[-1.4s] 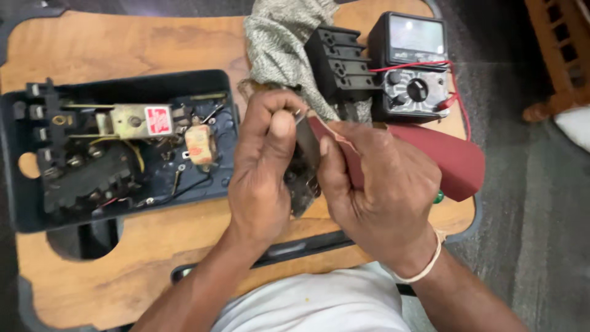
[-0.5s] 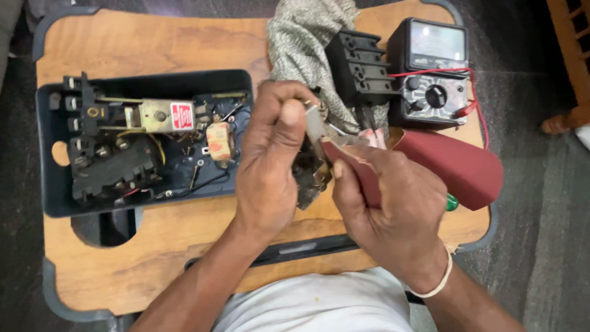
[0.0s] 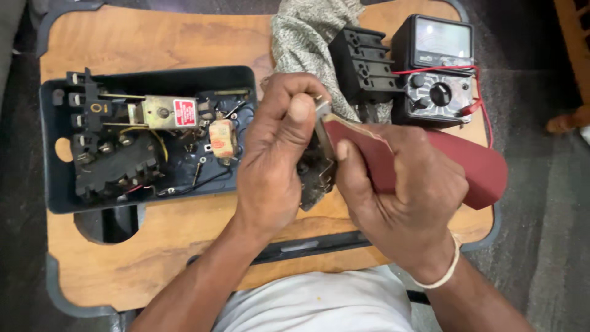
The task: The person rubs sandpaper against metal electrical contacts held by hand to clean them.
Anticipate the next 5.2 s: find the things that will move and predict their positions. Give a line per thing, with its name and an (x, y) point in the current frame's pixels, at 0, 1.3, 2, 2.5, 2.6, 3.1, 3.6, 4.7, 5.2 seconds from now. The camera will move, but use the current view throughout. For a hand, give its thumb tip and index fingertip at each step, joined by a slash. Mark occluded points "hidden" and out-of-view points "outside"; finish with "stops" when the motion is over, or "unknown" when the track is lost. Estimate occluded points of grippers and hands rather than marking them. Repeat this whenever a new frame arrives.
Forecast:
metal contact assembly: (315, 155) (313, 143) (308, 144) (311, 145) (306, 147) (309, 150) (314, 147) (324, 155) (309, 146)
folded red sandpaper piece: (363, 152) (358, 184) (352, 177) (358, 179) (348, 167) (352, 163) (361, 172) (374, 171) (358, 178)
left hand: (303, 100)/(325, 108) (276, 89)/(309, 103) (265, 103)/(302, 108) (275, 89)/(306, 107) (271, 112)/(306, 109) (275, 103)/(303, 111) (278, 103)/(306, 104) (295, 114)/(316, 118) (274, 98)/(302, 106)
right hand: (343, 143)/(362, 137) (329, 163)/(344, 153) (329, 161)/(340, 149) (335, 162)/(344, 154) (331, 158)/(342, 151) (336, 146)/(347, 137) (340, 154)/(350, 147) (350, 157)/(373, 145) (333, 157)/(347, 146)

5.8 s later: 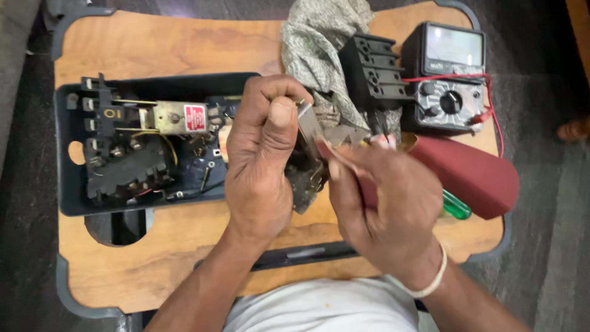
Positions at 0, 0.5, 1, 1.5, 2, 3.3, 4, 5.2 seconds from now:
folded red sandpaper piece: (356, 175) (417, 157) (392, 149) (370, 159) (409, 161) (358, 155) (360, 163) (354, 167)
left hand: (283, 104)/(308, 111) (259, 94)/(295, 96) (303, 113)/(295, 91) (309, 127)/(298, 85) (308, 124)/(302, 84) (289, 95)/(312, 102) (292, 98)/(314, 108) (291, 100)/(311, 108)
right hand: (335, 159)/(346, 150) (421, 160)/(407, 127) (401, 152)/(380, 131) (364, 167)/(375, 138) (404, 173)/(408, 163) (345, 158)/(372, 156) (347, 162)/(367, 157) (338, 168)/(366, 183)

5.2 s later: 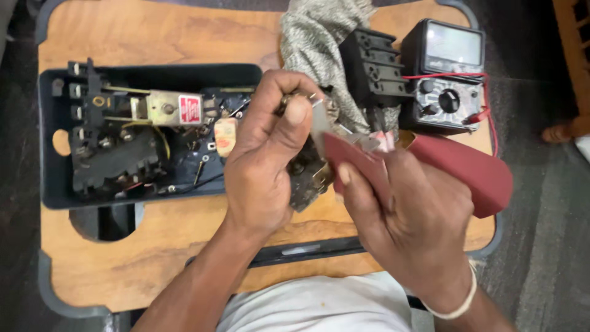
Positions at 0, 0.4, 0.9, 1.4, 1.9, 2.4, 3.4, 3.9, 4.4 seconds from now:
metal contact assembly: (315, 150) (318, 150) (310, 157) (313, 146) (320, 152) (317, 157) (322, 157) (317, 166) (321, 165)
folded red sandpaper piece: (361, 168) (363, 173) (348, 156) (392, 165) (378, 161) (370, 166) (362, 184) (350, 161) (351, 167)
left hand: (301, 97)/(319, 106) (303, 99)/(321, 109) (296, 105)/(314, 103) (280, 98)/(306, 102) (301, 105)/(317, 110) (310, 109)/(320, 113) (310, 114)/(320, 118) (311, 119)/(325, 117) (314, 121)/(322, 122)
right hand: (345, 168)/(373, 185) (348, 172)/(368, 150) (340, 158)/(366, 164) (396, 187)/(394, 168) (357, 162)/(374, 141) (336, 163)/(352, 148) (340, 166)/(358, 161) (339, 157)/(355, 152) (343, 165)/(360, 161)

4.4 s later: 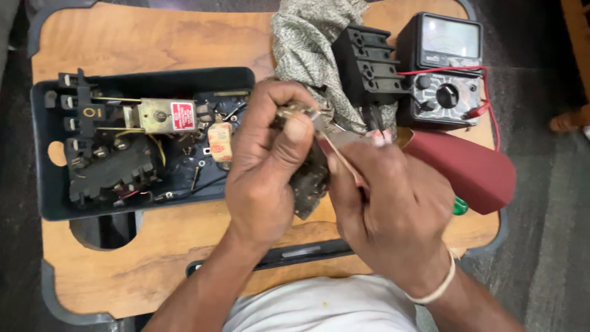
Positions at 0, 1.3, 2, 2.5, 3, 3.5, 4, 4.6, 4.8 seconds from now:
metal contact assembly: (313, 161) (319, 156) (324, 150) (328, 150) (323, 166) (323, 160) (330, 151) (325, 161) (332, 156)
folded red sandpaper piece: (345, 161) (359, 180) (358, 183) (358, 174) (347, 162) (353, 160) (360, 178) (361, 149) (363, 174)
left hand: (302, 115)/(313, 115) (289, 130)/(302, 115) (296, 124)/(311, 110) (296, 108)/(323, 113) (310, 107)/(332, 119) (307, 106)/(330, 120) (304, 103)/(328, 115) (305, 111)/(328, 119) (301, 108)/(325, 116)
right hand: (337, 159)/(354, 155) (339, 165)/(358, 154) (339, 167)/(355, 164) (345, 162)/(361, 155) (344, 158)/(362, 153) (342, 152)/(359, 146) (344, 160)/(360, 159) (349, 141)/(368, 140) (349, 157)/(366, 155)

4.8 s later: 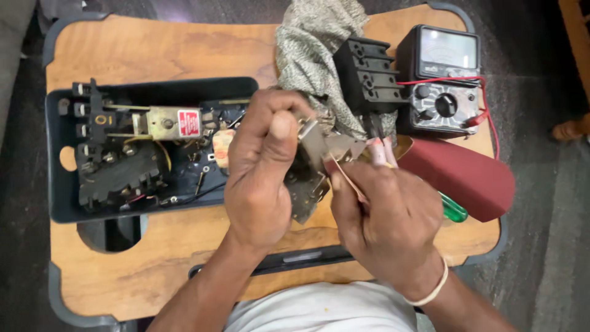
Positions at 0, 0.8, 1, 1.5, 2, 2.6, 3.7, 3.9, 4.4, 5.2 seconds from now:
metal contact assembly: (315, 164) (318, 174) (317, 175) (308, 170) (305, 161) (303, 166) (295, 170) (300, 157) (301, 158) (292, 166)
folded red sandpaper piece: (346, 181) (354, 188) (356, 181) (346, 167) (341, 189) (330, 172) (325, 162) (334, 185) (342, 162) (332, 163)
left hand: (283, 121)/(309, 128) (294, 132)/(317, 138) (295, 131)/(317, 140) (281, 126)/(308, 135) (270, 114)/(301, 123) (279, 122)/(304, 133) (265, 120)/(295, 131) (262, 113)/(289, 122) (263, 109)/(294, 122) (268, 113)/(296, 125)
right hand: (333, 165)/(347, 163) (334, 173)/(353, 169) (341, 171)/(358, 164) (334, 159)/(351, 159) (320, 170)/(335, 167) (326, 169)/(344, 162) (317, 159)/(334, 156) (317, 168)/(331, 165) (325, 150)/(341, 148) (320, 156)/(335, 149)

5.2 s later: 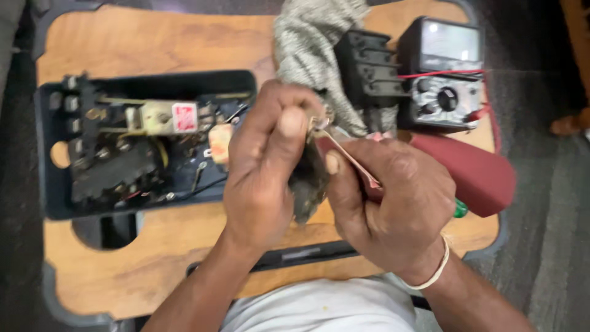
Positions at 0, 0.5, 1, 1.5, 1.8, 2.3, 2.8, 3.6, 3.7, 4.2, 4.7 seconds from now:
folded red sandpaper piece: (350, 164) (337, 174) (345, 190) (343, 169) (349, 174) (349, 170) (440, 188) (388, 200) (369, 201) (357, 200) (348, 191)
left hand: (291, 111)/(316, 124) (289, 114)/(314, 128) (271, 106)/(303, 120) (276, 125)/(303, 130) (266, 117)/(297, 122) (281, 127)/(306, 131) (262, 111)/(307, 115) (275, 117)/(303, 118) (280, 116)/(310, 125) (286, 124)/(315, 133) (293, 123)/(320, 130)
right hand: (337, 156)/(354, 150) (332, 169)/(347, 161) (325, 172)/(342, 168) (333, 159)/(349, 156) (331, 162)/(346, 155) (338, 163)/(356, 159) (422, 182)/(435, 169) (368, 190)/(385, 178) (350, 191)/(361, 181) (346, 186)/(358, 179) (346, 176)/(353, 171)

